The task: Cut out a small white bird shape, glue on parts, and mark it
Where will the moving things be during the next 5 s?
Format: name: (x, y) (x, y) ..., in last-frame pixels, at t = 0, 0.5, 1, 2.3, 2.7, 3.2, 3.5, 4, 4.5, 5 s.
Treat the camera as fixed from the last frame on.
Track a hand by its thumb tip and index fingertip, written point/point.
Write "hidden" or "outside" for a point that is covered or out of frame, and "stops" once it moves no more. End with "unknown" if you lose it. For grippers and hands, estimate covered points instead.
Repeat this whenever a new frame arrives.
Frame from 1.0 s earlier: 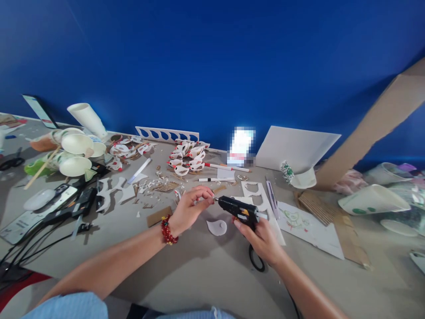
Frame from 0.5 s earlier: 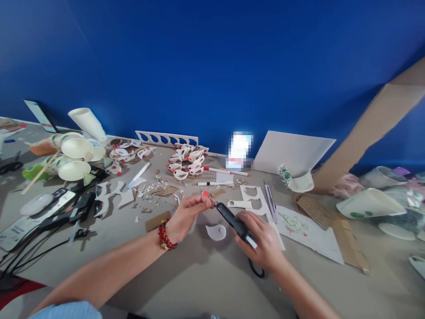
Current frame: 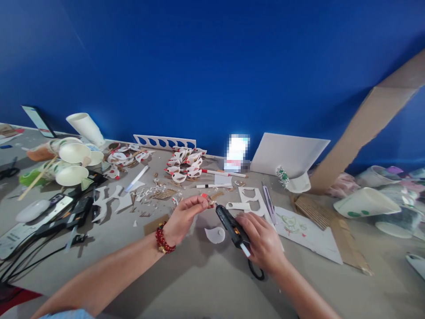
black hot glue gun: (233, 228) (242, 221) (241, 222) (231, 235) (230, 234) (261, 236) (293, 212) (304, 246) (306, 261) (307, 260)
small brown cardboard wing: (212, 204) (212, 203) (212, 205) (212, 208) (211, 207) (211, 202) (214, 208) (220, 220) (217, 229) (218, 233)
left hand: (209, 203)/(209, 208) (211, 205)/(210, 211) (212, 206)/(211, 211) (210, 207)/(206, 213) (209, 207)/(205, 213) (207, 203)/(207, 208) (208, 208)/(209, 210) (210, 219)/(214, 225) (206, 228)/(212, 232) (207, 235)/(212, 239)
right hand: (243, 236)/(235, 223) (240, 230)/(239, 223) (240, 230)/(239, 226) (242, 231)/(234, 227) (243, 230)/(235, 227) (249, 233)/(246, 226) (282, 219)/(282, 214) (314, 259)/(312, 247) (320, 277)/(315, 252) (234, 236)/(231, 238)

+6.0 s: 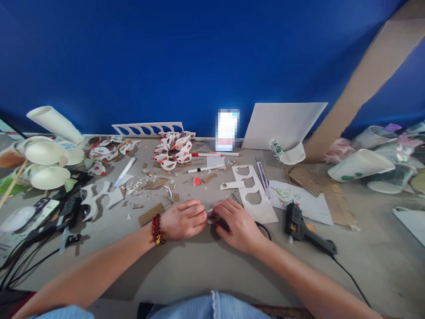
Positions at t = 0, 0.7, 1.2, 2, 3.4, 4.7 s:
small white foam bird shape: (211, 215) (210, 215) (209, 215) (210, 214) (201, 212) hidden
left hand: (203, 220)/(205, 223) (202, 217)/(205, 218) (198, 228)/(208, 223) (200, 231)/(211, 222) (193, 211)/(195, 213) (213, 201)/(216, 206)
right hand: (221, 225)/(214, 219) (220, 224)/(214, 221) (218, 222)/(213, 220) (220, 223)/(214, 224) (235, 207)/(238, 213) (231, 203)/(219, 204)

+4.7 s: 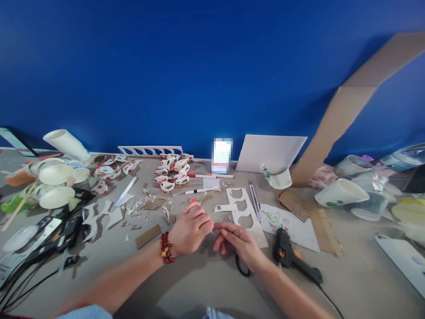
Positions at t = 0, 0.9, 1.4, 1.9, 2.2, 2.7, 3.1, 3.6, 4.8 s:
small white foam bird shape: hidden (208, 238) (213, 234) (212, 237) (213, 235) (207, 237) (203, 234) (204, 236) (199, 240)
small brown cardboard wing: hidden hidden (212, 233) (211, 236) (212, 235) (207, 235) (204, 235) (203, 236) (201, 238)
white marker with black tip: (207, 190) (207, 190) (207, 190) (207, 190) (207, 190) (207, 190) (207, 190) (207, 190) (220, 217)
small white marker cap: (189, 192) (189, 192) (189, 192) (189, 192) (189, 192) (189, 192) (189, 192) (189, 192) (204, 217)
left hand: (207, 227)/(209, 231) (206, 218)/(206, 231) (189, 201)/(184, 216) (196, 212)/(199, 207) (206, 235)/(217, 210) (207, 243)/(216, 231) (199, 238)/(206, 214) (200, 242)/(208, 221) (172, 223)/(171, 235)
right hand: (222, 229)/(212, 229) (212, 242)/(210, 227) (218, 238)/(214, 227) (219, 239)/(213, 223) (218, 237)/(216, 220) (222, 233)/(223, 229) (249, 216)/(255, 223) (228, 198)/(230, 205) (223, 221)/(225, 223)

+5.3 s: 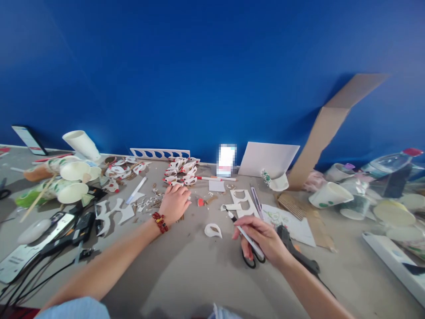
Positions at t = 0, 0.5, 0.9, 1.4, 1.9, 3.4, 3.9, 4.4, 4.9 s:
small white foam bird shape: (213, 230) (212, 229) (211, 227) (211, 227) (209, 225) stops
white marker with black tip: (248, 237) (244, 238) (235, 238) (238, 240) (231, 243) stops
small white marker cap: (200, 206) (189, 200) stops
left hand: (191, 200)/(192, 197) (209, 241)/(213, 224) (207, 233)/(211, 227) stops
right hand: (243, 225)/(234, 224) (234, 230)/(230, 237) (223, 230)/(220, 226) (224, 230)/(222, 228) (216, 237)/(216, 235) stops

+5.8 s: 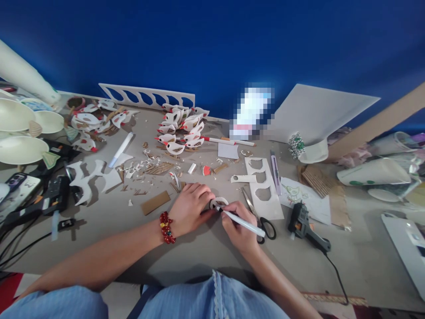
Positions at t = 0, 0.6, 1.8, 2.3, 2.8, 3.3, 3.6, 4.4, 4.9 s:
small white foam bird shape: (218, 204) (218, 203) (218, 204) (219, 203) (219, 201) (225, 200) (227, 203) (228, 205) (231, 207)
small brown cardboard wing: (220, 203) (220, 202) (220, 203) (222, 202) (221, 201) (226, 199) (228, 203) hidden hidden
white marker with black tip: (242, 222) (241, 223) (243, 223) (253, 222) (261, 227) (270, 232) (259, 223) (255, 228) (252, 230)
left hand: (215, 209)/(215, 202) (215, 209)/(215, 202) (215, 209)/(215, 202) (214, 211)/(215, 200) (214, 209)/(214, 199) (217, 204)/(222, 196) (216, 204)/(232, 194) (232, 217)/(230, 203) (233, 222)/(236, 199)
right hand: (225, 213)/(224, 216) (224, 214)/(223, 215) (225, 213)/(225, 216) (236, 210)/(233, 202) unknown

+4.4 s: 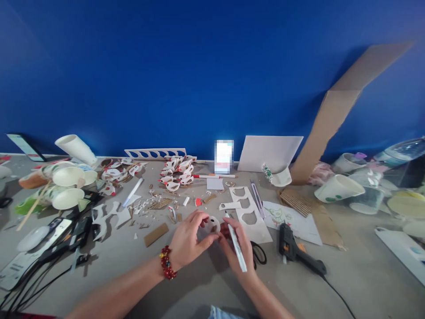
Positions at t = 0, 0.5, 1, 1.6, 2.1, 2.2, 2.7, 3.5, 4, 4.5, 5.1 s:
white marker with black tip: (236, 245) (234, 248) (231, 245) (234, 244) (235, 243) (233, 243) (230, 243) stops
left hand: (214, 235)/(211, 222) (215, 239)/(215, 218) (209, 234)/(213, 221) (206, 236)/(209, 224) (206, 238)/(208, 231) stops
right hand: (223, 235)/(224, 221) (220, 240)/(222, 224) (215, 241)/(223, 220) (223, 235)/(221, 219) (217, 237)/(216, 237) (217, 237)/(215, 238) stops

